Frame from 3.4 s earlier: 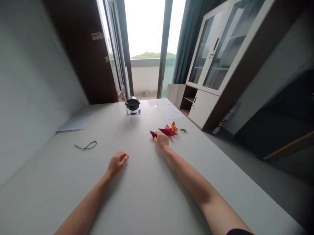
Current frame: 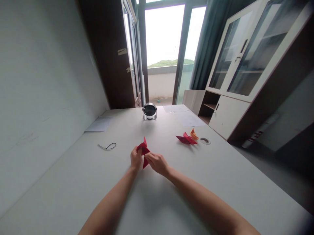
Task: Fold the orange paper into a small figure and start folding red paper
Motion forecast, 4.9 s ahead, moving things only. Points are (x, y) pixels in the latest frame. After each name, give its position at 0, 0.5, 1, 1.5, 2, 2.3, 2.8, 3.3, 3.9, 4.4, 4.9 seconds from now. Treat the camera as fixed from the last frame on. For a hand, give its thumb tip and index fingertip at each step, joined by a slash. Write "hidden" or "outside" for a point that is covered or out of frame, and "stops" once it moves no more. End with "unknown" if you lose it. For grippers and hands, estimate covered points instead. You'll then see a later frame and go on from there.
red origami paper: (145, 151) (151, 154) (150, 155) (147, 147) (151, 150) (150, 154) (148, 153) (152, 150) (151, 150) (147, 149) (136, 144)
left hand: (143, 148)/(145, 148) (147, 150)/(148, 147) (144, 149)/(148, 148) (140, 146)/(143, 148) (143, 146)/(147, 147) (140, 145)/(144, 145) (138, 144)/(142, 146) (141, 148)/(139, 148) (131, 147)/(132, 144) (148, 158)/(146, 148) (145, 151)/(145, 146)
right hand: (148, 158)/(145, 159) (154, 150)/(153, 150) (155, 150)/(154, 152) (155, 146)/(156, 149) (158, 144)/(159, 147) (158, 145)/(159, 145) (161, 143)/(161, 146) (164, 141)/(165, 144) (165, 142)/(165, 145) (169, 142)/(169, 143) (181, 140)/(180, 138)

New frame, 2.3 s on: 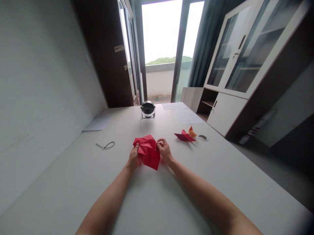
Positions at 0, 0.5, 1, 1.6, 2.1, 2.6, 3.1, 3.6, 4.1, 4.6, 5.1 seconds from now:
red origami paper: (148, 151) (147, 150) (151, 148) (152, 147) (149, 147) (140, 143) (136, 143) stops
red origami paper: (181, 137) (181, 137) (181, 137) (181, 137) (181, 137) (178, 135) (161, 140) (150, 147) (152, 153) (149, 148) (151, 148)
left hand: (139, 143)/(143, 143) (136, 142)/(140, 143) (140, 145)/(138, 146) (130, 146)/(131, 142) (147, 155)/(144, 146) (144, 149)/(144, 144) (147, 150)/(149, 151) (151, 151)/(150, 150) (151, 152)/(151, 150) (145, 147)/(148, 148) (149, 148)/(149, 148)
right hand: (157, 143)/(157, 143) (159, 141)/(159, 144) (163, 139)/(163, 141) (163, 140)/(164, 142) (168, 139)/(167, 140) (180, 137)/(178, 135) (164, 141)/(162, 140) (152, 150)/(152, 150) (153, 150)/(153, 152) (154, 145)/(155, 147) (156, 143)/(158, 143)

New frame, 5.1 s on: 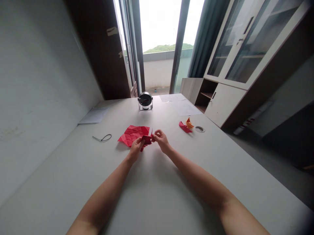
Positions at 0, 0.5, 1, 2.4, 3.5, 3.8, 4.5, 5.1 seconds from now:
red origami paper: (147, 140) (147, 140) (146, 139) (143, 136) (150, 134) (149, 134) (136, 137) (137, 136)
left hand: (145, 140)/(146, 140) (145, 139)/(148, 139) (142, 138)/(144, 141) (138, 137)/(138, 135) (142, 141)/(144, 141) (133, 136)/(136, 137) (123, 137)/(123, 136) (128, 137)/(129, 132)
right hand: (153, 135)/(155, 135) (151, 137)/(148, 136) (152, 137)/(151, 138) (150, 140)/(151, 143) (158, 134)/(158, 135) (167, 130)/(167, 133) (159, 131)/(159, 131) (157, 133)/(156, 134)

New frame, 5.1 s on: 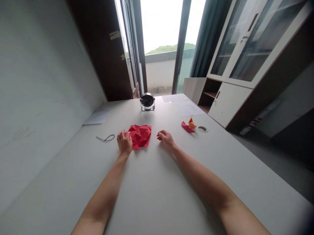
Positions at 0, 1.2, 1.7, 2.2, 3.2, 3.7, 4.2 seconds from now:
red origami paper: (139, 136) (126, 135) stops
red origami paper: (187, 128) (149, 142) (151, 146) (150, 147) (148, 143) (146, 142) (144, 141)
left hand: (130, 138)/(131, 133) (143, 141)/(144, 139) (147, 144)/(146, 145) (146, 144)/(147, 146) (145, 140)/(145, 141) (144, 138)/(147, 140) unknown
right hand: (159, 133)/(158, 134) (157, 140)/(154, 140) (154, 141)/(154, 144) (155, 149)/(153, 146) (153, 145)/(153, 144) (150, 146)/(149, 144) (152, 143)/(153, 144)

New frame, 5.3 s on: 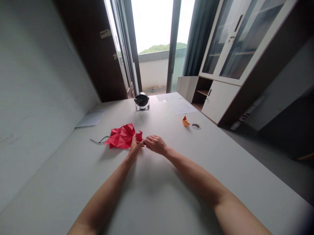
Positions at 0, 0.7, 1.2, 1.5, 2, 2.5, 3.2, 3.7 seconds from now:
red origami paper: (139, 137) (141, 144) (139, 144) (142, 142) stops

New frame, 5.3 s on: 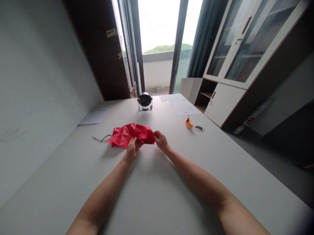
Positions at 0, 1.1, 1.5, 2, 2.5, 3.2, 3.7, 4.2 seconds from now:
red origami paper: (144, 134) (146, 134) (146, 133) (146, 138) (151, 143) (152, 137) (151, 137) (149, 139)
left hand: (137, 136)/(140, 137) (141, 137)/(143, 137) (138, 136)/(142, 137) (141, 138)/(143, 137) (146, 140)/(148, 140) (145, 142)/(144, 142) (136, 138)/(136, 140) unknown
right hand: (153, 136)/(153, 136) (156, 133)/(156, 135) (157, 132)/(158, 134) (154, 136)/(152, 131) (153, 136)/(152, 135) (157, 132)/(156, 133) (159, 130)/(159, 132) (159, 130)/(160, 132)

